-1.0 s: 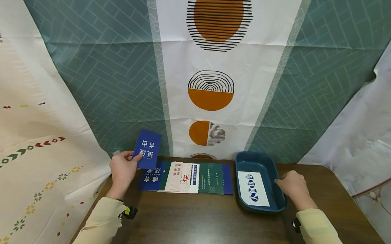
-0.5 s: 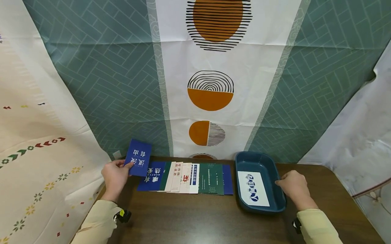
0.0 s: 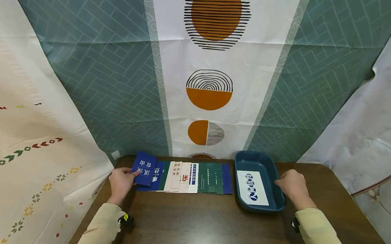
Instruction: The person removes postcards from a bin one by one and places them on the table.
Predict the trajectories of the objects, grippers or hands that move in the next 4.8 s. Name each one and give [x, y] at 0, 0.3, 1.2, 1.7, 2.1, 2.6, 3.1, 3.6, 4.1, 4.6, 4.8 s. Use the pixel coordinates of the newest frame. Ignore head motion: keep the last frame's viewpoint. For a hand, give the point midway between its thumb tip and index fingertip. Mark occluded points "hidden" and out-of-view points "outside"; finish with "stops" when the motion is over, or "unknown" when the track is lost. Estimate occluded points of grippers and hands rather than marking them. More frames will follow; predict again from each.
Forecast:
left hand: [133, 171] [134, 175] [135, 178] [174, 154] [210, 153] [246, 167] [258, 185] [255, 189] [252, 191] [253, 194] [254, 195]

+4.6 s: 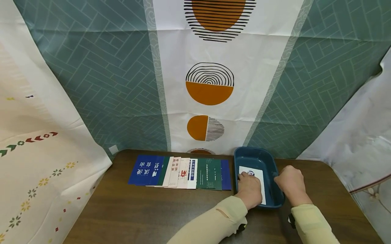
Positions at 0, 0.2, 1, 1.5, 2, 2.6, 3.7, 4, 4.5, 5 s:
white postcard with blue circular lettering: [252, 185] [253, 185] [256, 182] [257, 182] [257, 175] [248, 162] [185, 147] [164, 150] [137, 156] [137, 163]
left hand: [252, 190] [254, 192] [252, 180] [251, 181] [248, 174] [236, 161] [174, 149] [153, 152] [124, 156] [123, 162]

